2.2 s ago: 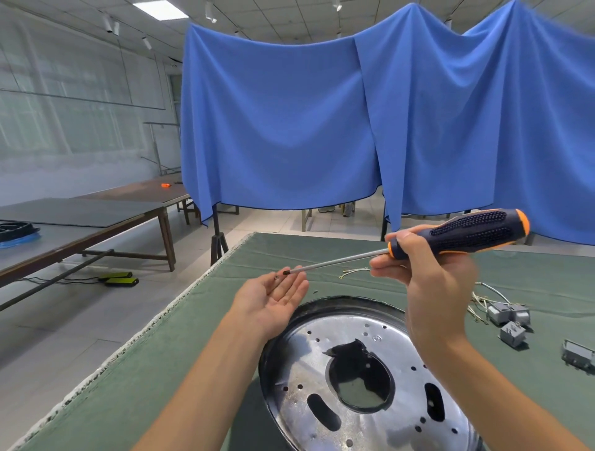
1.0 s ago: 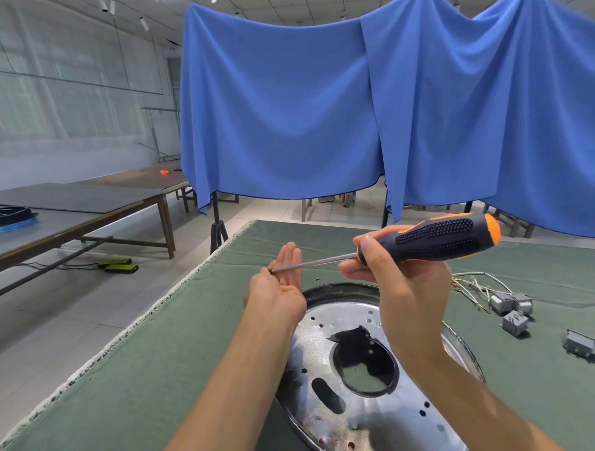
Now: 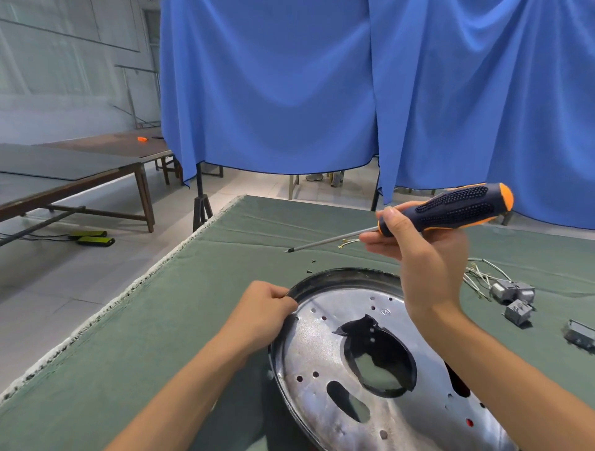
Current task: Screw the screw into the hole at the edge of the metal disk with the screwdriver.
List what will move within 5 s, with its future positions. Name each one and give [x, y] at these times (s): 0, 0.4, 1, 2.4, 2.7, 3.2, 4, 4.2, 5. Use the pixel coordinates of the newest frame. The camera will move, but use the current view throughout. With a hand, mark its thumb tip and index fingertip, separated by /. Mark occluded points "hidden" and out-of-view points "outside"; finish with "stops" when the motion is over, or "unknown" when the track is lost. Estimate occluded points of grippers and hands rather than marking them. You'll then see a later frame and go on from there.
black and orange screwdriver: [428, 215] [432, 217] [456, 219] [445, 217] [441, 214] [387, 182] [331, 172] [350, 177] [440, 211]
small dark screw: [290, 250] [289, 261] [298, 274] [303, 316] [302, 316] [299, 319] [295, 322] [295, 324] hidden
left hand: [292, 307]/[297, 317] [296, 304]/[291, 317] [292, 295]/[294, 313] [293, 295]/[293, 301] [292, 296]/[293, 300] [291, 295]/[292, 301] [291, 296]/[293, 305] [290, 298]/[281, 320] [301, 305]/[310, 303]
right hand: [385, 210]/[385, 216] [392, 211]/[390, 223] [411, 214]/[406, 227] [406, 217]/[398, 233] [401, 215]/[394, 232] [340, 199]/[352, 215] [305, 196]/[321, 195] [324, 197]/[335, 200] [388, 218]/[390, 225]

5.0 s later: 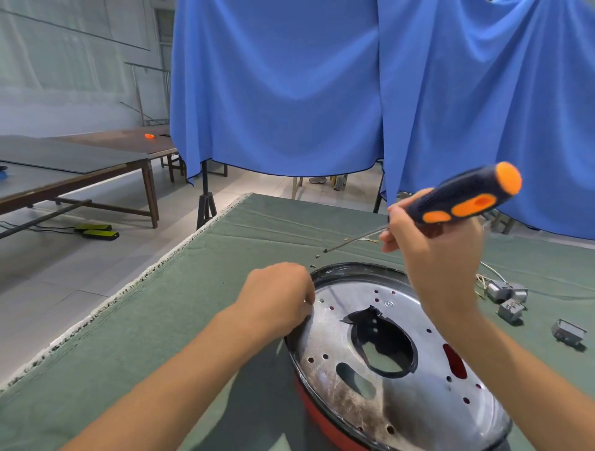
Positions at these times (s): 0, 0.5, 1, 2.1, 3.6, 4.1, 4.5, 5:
black and orange screwdriver: [442, 206] [412, 249] [432, 243] [437, 246] [508, 223] [492, 226] [471, 230] [472, 220]
round perforated metal disk: [390, 353] [396, 358] [397, 357] [392, 361] [404, 359] [404, 359] [404, 359] [403, 364]
small dark screw: hidden hidden hidden hidden [297, 245] [293, 243] [288, 249] [315, 247]
left hand: [306, 293]/[314, 291] [313, 286]/[311, 288] [314, 296]/[315, 299] [316, 303]/[316, 295] [296, 249]/[308, 241] [295, 243]/[305, 236] [290, 244]/[301, 239] [301, 296]/[291, 301]
right hand: [394, 211]/[395, 218] [373, 248]/[383, 244] [394, 242]/[397, 247] [397, 245]/[404, 246] [453, 206]/[452, 213] [438, 209]/[438, 214] [410, 219]/[409, 220] [423, 208]/[419, 213]

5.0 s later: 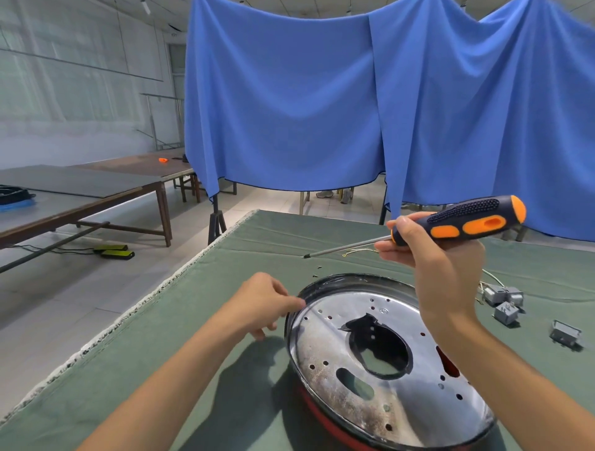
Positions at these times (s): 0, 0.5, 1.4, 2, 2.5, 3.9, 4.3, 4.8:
black and orange screwdriver: [439, 228] [461, 220] [417, 223] [429, 211] [421, 211] [326, 188] [322, 185] [339, 186]
round perforated metal disk: [387, 358] [401, 345] [385, 355] [380, 347] [382, 348] [388, 353] [387, 351] [384, 349]
small dark screw: [307, 257] [324, 255] [295, 272] [307, 272] [310, 300] [299, 308] stops
left hand: [299, 303]/[291, 308] [323, 279]/[314, 289] [297, 300]/[296, 317] [303, 294]/[311, 304] [305, 293]/[312, 305] [306, 297]/[312, 306] [302, 292]/[309, 303] [326, 276]/[319, 272]
right hand: [398, 219]/[394, 224] [416, 211]/[413, 218] [388, 214]/[382, 224] [402, 204]/[386, 218] [391, 212]/[385, 232] [295, 202]/[308, 206] [294, 212]/[316, 209] [293, 199]/[338, 213]

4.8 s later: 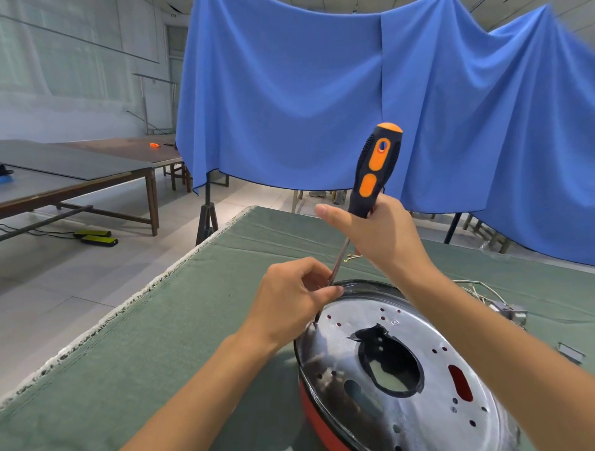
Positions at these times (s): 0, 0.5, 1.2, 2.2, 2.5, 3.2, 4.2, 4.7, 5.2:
black and orange screwdriver: [367, 191] [354, 188] [342, 189] [346, 189] [356, 192] [351, 192] [348, 192] [378, 169] [417, 187]
left hand: [341, 286]/[333, 280] [334, 285]/[337, 281] [333, 284]/[335, 274] [330, 289]/[338, 290] [330, 291]/[339, 290] [327, 297]/[337, 294] [327, 302]/[338, 294] [316, 306]/[338, 292] [312, 306]/[333, 294]
right hand: [315, 201]/[364, 220] [311, 192]/[352, 192] [310, 192]/[334, 190] [311, 196]/[334, 192] [314, 201]/[353, 195] [319, 203]/[343, 195] [317, 201]/[337, 189] [348, 172]/[373, 169] [425, 213]/[402, 188]

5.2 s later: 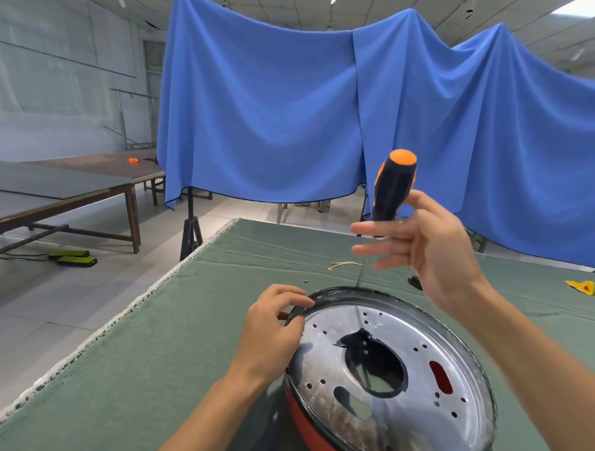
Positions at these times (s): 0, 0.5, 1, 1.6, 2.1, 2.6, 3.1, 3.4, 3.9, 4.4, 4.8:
black and orange screwdriver: [389, 197] [436, 277] [454, 295] [404, 278] [402, 284] [394, 286] [383, 304] [383, 307] [389, 310] [410, 285] [393, 287]
red plastic round housing: [309, 428] [332, 447] outside hidden hidden hidden hidden hidden hidden hidden outside
small dark screw: hidden hidden hidden [303, 290] [295, 280] [287, 270] [276, 257] [273, 262] [285, 259] [366, 177] [460, 195]
left hand: [297, 316]/[316, 303] [291, 327]/[304, 328] [309, 308]/[309, 316] [298, 288]/[303, 282] [296, 267]/[293, 270] [285, 235]/[293, 236] [276, 257]/[286, 257] [271, 254]/[278, 256] [283, 253]/[291, 256] [299, 279]/[301, 284] [289, 350]/[304, 349]
right hand: [397, 221]/[375, 199] [448, 264]/[408, 270] [478, 299]/[456, 286] [392, 295]/[392, 273] [391, 299]/[392, 279] [384, 299]/[383, 281] [379, 322]/[366, 294] [379, 323]/[366, 297] [383, 320]/[371, 303] [413, 272]/[392, 269] [401, 294]/[393, 273]

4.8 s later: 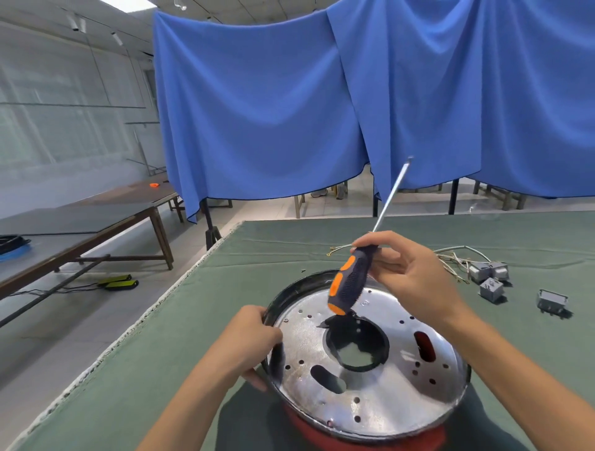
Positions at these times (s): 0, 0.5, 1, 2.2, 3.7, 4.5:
black and orange screwdriver: [360, 263] [389, 237] [456, 220] [452, 203] [478, 176] [423, 188]
round perforated metal disk: [363, 352] [361, 343] [367, 318] [380, 309] [376, 302] [345, 372]
red plastic round housing: [364, 443] [365, 435] [369, 394] [378, 382] [383, 370] hidden
small dark screw: [410, 159] [374, 205] [338, 252] [322, 259] [338, 252] [308, 272]
left hand: [272, 339]/[287, 336] [261, 320]/[270, 322] [282, 298]/[283, 303] [299, 294]/[314, 299] [305, 322]/[308, 312] [279, 306]/[302, 303]
right hand: [371, 269]/[355, 250] [391, 252]/[388, 232] [431, 224]/[421, 222] [441, 196]/[424, 216] [470, 164]/[448, 186] [411, 179]/[398, 204]

